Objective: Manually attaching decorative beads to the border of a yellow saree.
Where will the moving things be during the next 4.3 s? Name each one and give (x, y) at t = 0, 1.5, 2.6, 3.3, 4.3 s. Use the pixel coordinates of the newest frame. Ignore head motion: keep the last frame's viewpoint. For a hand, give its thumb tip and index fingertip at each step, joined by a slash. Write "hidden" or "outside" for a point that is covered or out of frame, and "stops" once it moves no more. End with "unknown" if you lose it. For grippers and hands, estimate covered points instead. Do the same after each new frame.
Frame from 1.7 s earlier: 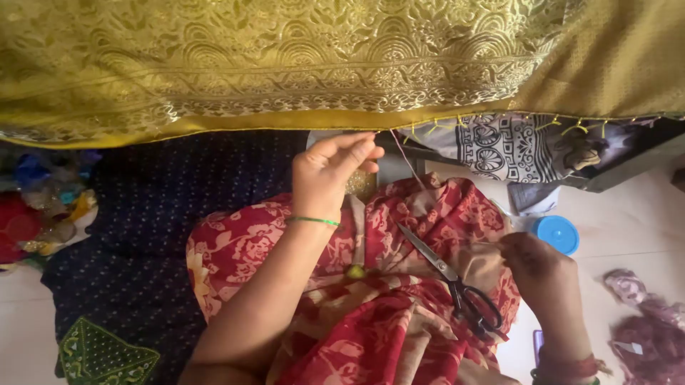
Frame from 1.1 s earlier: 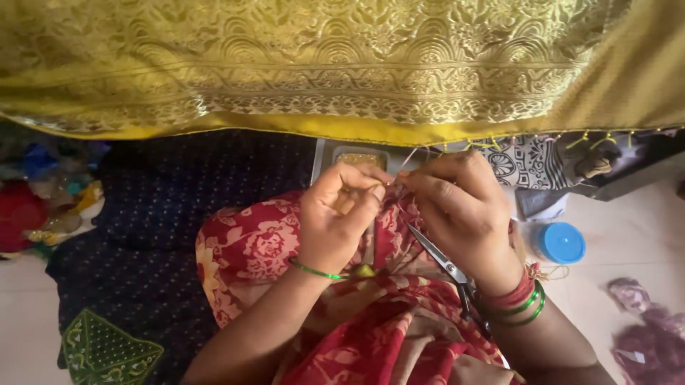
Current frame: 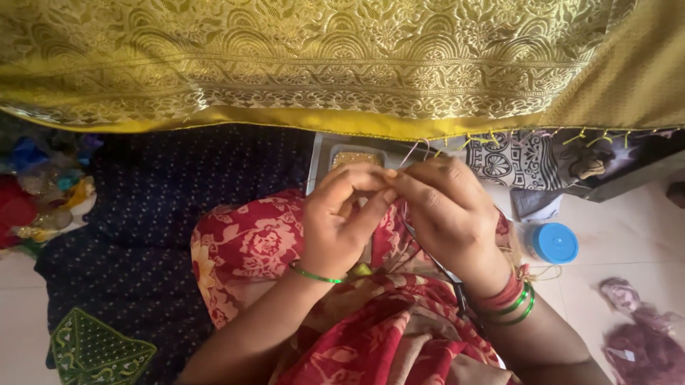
yellow saree with gold embroidery: (359, 66) (351, 62) (362, 66) (377, 65) (388, 74)
needle with pale pink thread: (394, 178) (428, 180) (438, 177) (416, 179) (433, 185)
left hand: (389, 194)/(387, 188) (398, 168)/(407, 173) (420, 198)/(418, 190) (408, 189)/(402, 179) (409, 188)/(407, 187)
right hand: (410, 190)/(395, 170) (454, 196)/(450, 181) (475, 159)/(472, 149) (435, 189)/(423, 167) (463, 185)/(456, 184)

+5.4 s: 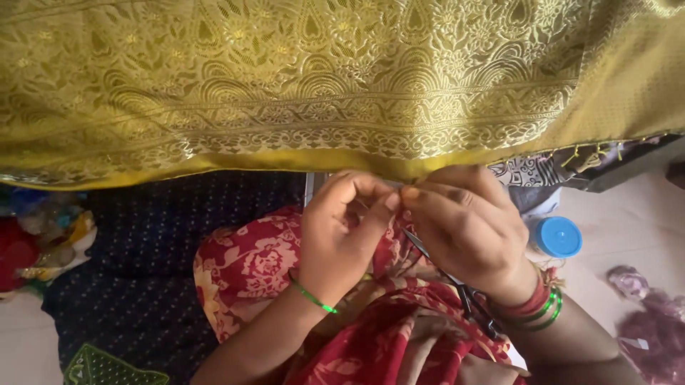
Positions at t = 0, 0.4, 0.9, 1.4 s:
yellow saree with gold embroidery: (348, 88) (353, 81) (364, 88) (351, 88)
needle with pale pink thread: (401, 190) (403, 188) (415, 201) (407, 190)
right hand: (413, 195)/(417, 189) (431, 191)/(422, 179) (429, 216)/(429, 205) (439, 193)/(430, 190)

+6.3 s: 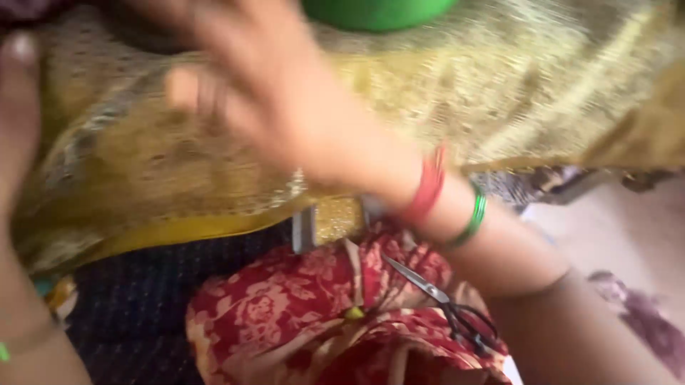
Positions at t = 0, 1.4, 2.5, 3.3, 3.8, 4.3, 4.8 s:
black-handled metal scissors: (442, 298) (481, 300) (548, 231) (551, 239) (571, 219) (572, 220) (489, 320)
yellow saree with gold embroidery: (359, 123) (422, 109) (429, 105) (446, 107) (447, 108) (444, 107) (432, 110)
needle with pale pink thread: hidden (459, 150) hidden (470, 153) (466, 154) (463, 155) (442, 241)
left hand: (48, 68)/(57, 89) (456, 148)/(458, 148) (450, 153)/(443, 141) (465, 152)/(464, 152) (462, 155)/(462, 155) (461, 156)/(458, 157) (441, 242)/(448, 241)
right hand: (183, 148)/(145, 38) (496, 331)/(489, 308) (546, 277)/(565, 262) (560, 284)/(561, 277) (568, 265)/(582, 244) (568, 267)/(588, 254) (494, 319)/(476, 297)

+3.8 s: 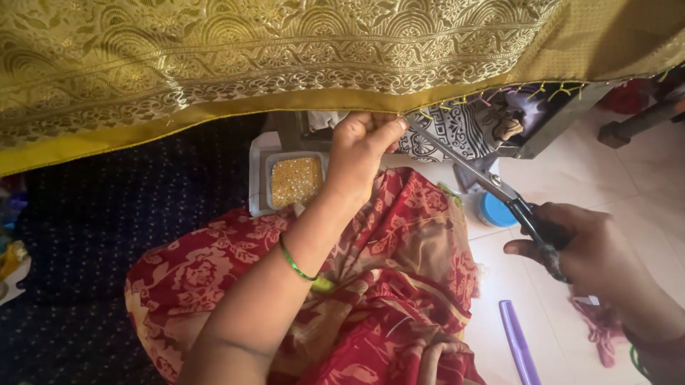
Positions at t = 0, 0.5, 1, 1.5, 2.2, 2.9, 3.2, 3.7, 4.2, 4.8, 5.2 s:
black-handled metal scissors: (511, 198) (511, 199) (417, 306) (377, 291) stops
yellow saree with gold embroidery: (330, 50) (327, 49) (313, 52) stops
needle with pale pink thread: (405, 124) (401, 125) (384, 221) (369, 247) (443, 214) (441, 216) (422, 219) (392, 222) (390, 221) (412, 210) (429, 218)
left hand: (400, 125)/(400, 125) (399, 126)/(396, 127) (383, 222)/(392, 221) (216, 210)/(232, 191) (295, 188)/(297, 178) (296, 166)/(290, 161) (342, 183)/(341, 178) (374, 216)/(385, 209) (375, 218)/(383, 209) (309, 175)/(312, 164) (295, 184)/(298, 183)
right hand: (509, 248)/(526, 225) (511, 250)/(533, 237) (435, 303)/(420, 281) (404, 263)/(397, 260) (458, 222)/(456, 213) (460, 225)/(453, 216) (451, 228)/(447, 214) (404, 234)/(403, 219) (406, 234)/(404, 220) (424, 218)/(415, 200) (446, 229)/(443, 222)

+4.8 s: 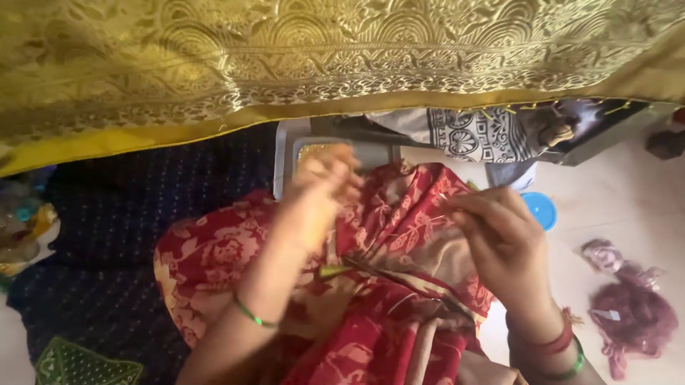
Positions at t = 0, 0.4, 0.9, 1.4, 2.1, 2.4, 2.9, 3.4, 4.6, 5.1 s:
yellow saree with gold embroidery: (359, 53) (359, 53) (359, 53) (359, 53) (359, 53) (359, 53) (359, 53) (377, 57) (366, 64) (374, 58)
needle with pale pink thread: (444, 212) (458, 221) (453, 224) (413, 214) (415, 227) (414, 229) (411, 223) (467, 173) (435, 168) (460, 236)
small gold bead: hidden hidden hidden (406, 210) (408, 222) (410, 226) hidden hidden hidden hidden
left hand: (337, 168)/(340, 157) (314, 174)/(317, 173) (321, 163)/(322, 165) (384, 205)/(392, 181) (397, 223)/(396, 181) (399, 226)/(396, 182) (406, 232)/(403, 178) (417, 149)/(418, 150) (426, 161)/(427, 153) (425, 156)/(432, 149)
right hand: (455, 221)/(448, 202) (475, 234)/(472, 226) (464, 239)/(465, 229) (425, 230)/(426, 212) (428, 242)/(427, 230) (430, 244)/(429, 233) (423, 244)/(432, 211) (507, 159)/(504, 153) (438, 174)/(446, 172) (466, 254)/(466, 243)

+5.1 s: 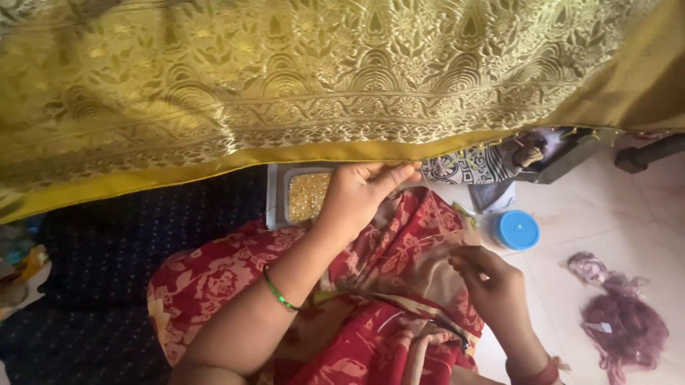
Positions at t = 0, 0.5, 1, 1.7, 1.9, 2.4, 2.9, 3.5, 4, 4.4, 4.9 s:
needle with pale pink thread: (447, 246) (471, 252) (435, 207) (418, 200) (417, 202) (417, 238) (417, 188) (426, 178) (411, 179) (427, 193) (425, 192)
left hand: (407, 171)/(413, 164) (412, 168)/(415, 159) (409, 201)/(414, 190) (404, 217)/(407, 209) (405, 220)/(409, 210) (399, 190)/(404, 190) (402, 187)/(409, 187) (409, 193)/(422, 170) (404, 184)/(400, 174) (420, 198)/(418, 192) (410, 196)/(406, 197)
right hand: (454, 263)/(454, 252) (481, 263)/(479, 256) (454, 224)/(445, 211) (438, 209)/(427, 198) (433, 211)/(426, 202) (416, 268)/(409, 260) (427, 213)/(422, 200) (443, 182)/(435, 175) (424, 181)/(419, 168) (441, 203)/(435, 187) (443, 198)/(438, 193)

